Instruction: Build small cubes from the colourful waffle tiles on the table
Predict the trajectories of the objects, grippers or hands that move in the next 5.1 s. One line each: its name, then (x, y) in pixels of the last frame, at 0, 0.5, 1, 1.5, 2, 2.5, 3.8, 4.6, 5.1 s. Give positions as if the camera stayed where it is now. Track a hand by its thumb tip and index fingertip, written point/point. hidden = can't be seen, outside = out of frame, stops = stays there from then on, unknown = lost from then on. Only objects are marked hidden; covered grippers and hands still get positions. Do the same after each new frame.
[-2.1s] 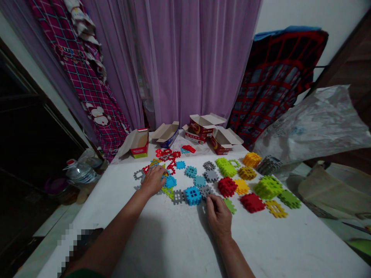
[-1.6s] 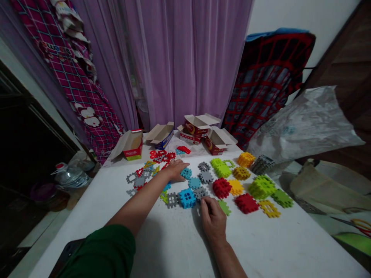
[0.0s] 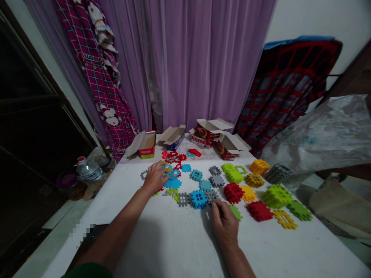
blue square frame tile: hidden (175, 175) hidden hidden hidden hidden (184, 181) (198, 195) (199, 194)
left hand: (167, 176)/(168, 174) (171, 180)/(174, 176) (186, 180)/(191, 177) (192, 176)/(195, 174) (191, 176)/(195, 175) (182, 174)/(185, 172) (181, 188)/(181, 176) (194, 204)/(194, 187) (195, 205)/(194, 187)

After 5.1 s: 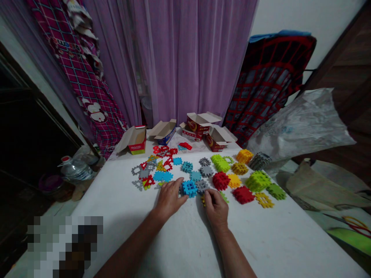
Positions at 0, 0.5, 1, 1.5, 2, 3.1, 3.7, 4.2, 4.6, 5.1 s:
grey solid square tile: (144, 173) (144, 173) (144, 173) (144, 173) (147, 172) (179, 176) stops
left hand: (185, 196)/(184, 180) (185, 197)/(184, 179) (175, 190)/(175, 177) (140, 177)/(141, 174) (150, 175)/(145, 170) (173, 175)/(173, 175) (157, 181)/(160, 174) (162, 183)/(168, 173) (160, 178)/(170, 171) (161, 181)/(169, 174)

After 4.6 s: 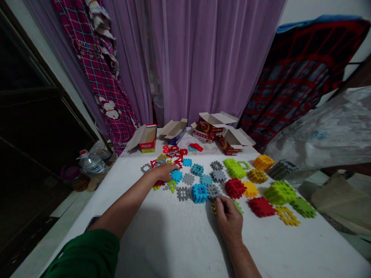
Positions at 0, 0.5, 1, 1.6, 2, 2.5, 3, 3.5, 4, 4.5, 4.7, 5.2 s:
blue solid square tile: (177, 175) (176, 177) (175, 178) (176, 174) (178, 178) (176, 172) (176, 178) (182, 161) (204, 156) stops
blue solid square tile: (187, 162) (187, 162) (187, 162) (187, 162) (187, 162) (187, 162) (187, 162) (187, 162) (188, 162) (188, 161) (187, 162) (189, 152)
left hand: (169, 178)/(179, 172) (170, 182)/(178, 175) (170, 182)/(178, 176) (170, 181)/(175, 173) (173, 184)/(177, 176) (170, 177)/(176, 170) (172, 184)/(175, 176) (180, 167)/(181, 160) (202, 161)/(201, 156) (187, 165)/(188, 160) (186, 168)/(187, 163) (188, 150)/(187, 154)

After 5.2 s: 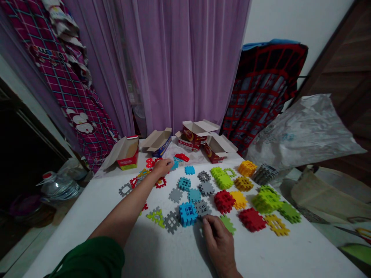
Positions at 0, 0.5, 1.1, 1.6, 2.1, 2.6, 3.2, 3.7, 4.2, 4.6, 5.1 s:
blue solid square tile: (174, 164) (169, 164) (175, 170) (179, 165) (190, 168) stops
left hand: (173, 163)/(172, 167) (166, 162)/(169, 163) (176, 177)/(172, 168) (180, 172)/(178, 162) (189, 174)/(188, 164) (186, 173)/(184, 163) (151, 179)/(155, 175) (136, 187)/(141, 180) (127, 204)/(133, 199) (136, 214)/(135, 202) (136, 210)/(141, 203)
right hand: (205, 222)/(202, 222) (205, 221)/(202, 222) (204, 221)/(200, 223) (205, 220)/(202, 222) (207, 220)/(203, 220) (207, 221)/(204, 220) (205, 222)/(204, 221) (206, 224)/(205, 221) (205, 233)/(205, 228) (200, 243)/(200, 236) (200, 240)/(199, 234)

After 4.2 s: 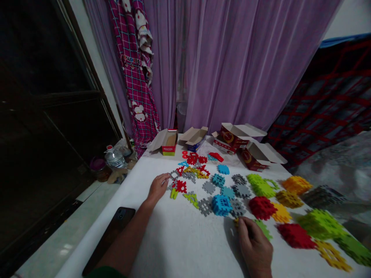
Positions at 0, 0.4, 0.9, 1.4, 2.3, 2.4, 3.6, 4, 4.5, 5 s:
red solid square tile: (181, 186) (181, 186) (178, 185) (176, 184) (230, 188) (258, 206) (300, 232) (303, 235) (298, 233) (298, 233)
left hand: (167, 181)/(171, 178) (173, 190)/(173, 181) (175, 186)/(179, 183) (174, 189)/(175, 182) (234, 197)/(228, 184) (264, 216)/(251, 200) (314, 250)/(294, 229) (317, 260)/(301, 237) (182, 193)/(186, 191) (203, 195)/(204, 182)
right hand: (239, 223)/(238, 220) (233, 229)/(232, 225) (233, 228)/(230, 224) (234, 228)/(232, 224) (257, 231)/(251, 230) (291, 246)/(282, 242) (361, 272)/(346, 266) (356, 274)/(348, 270) (289, 254)/(286, 248) (246, 234)/(243, 231)

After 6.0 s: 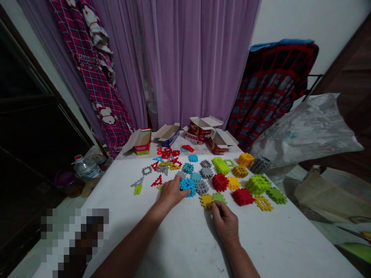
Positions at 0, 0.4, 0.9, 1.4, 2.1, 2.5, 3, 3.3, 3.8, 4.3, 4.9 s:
left hand: (187, 191)/(182, 180) (189, 193)/(187, 179) (189, 193)/(187, 180) (188, 194)/(188, 179) (187, 195)/(188, 179) (171, 189)/(173, 179) (178, 181)/(181, 173) (177, 182)/(179, 174) (178, 182)/(176, 175) stops
right hand: (213, 205)/(210, 205) (214, 204)/(211, 205) (213, 204)/(210, 205) (214, 204)/(211, 205) (197, 196)/(196, 187) (210, 195)/(210, 189) (218, 200)/(216, 196) (219, 199)/(217, 195) (219, 198)/(216, 194) stops

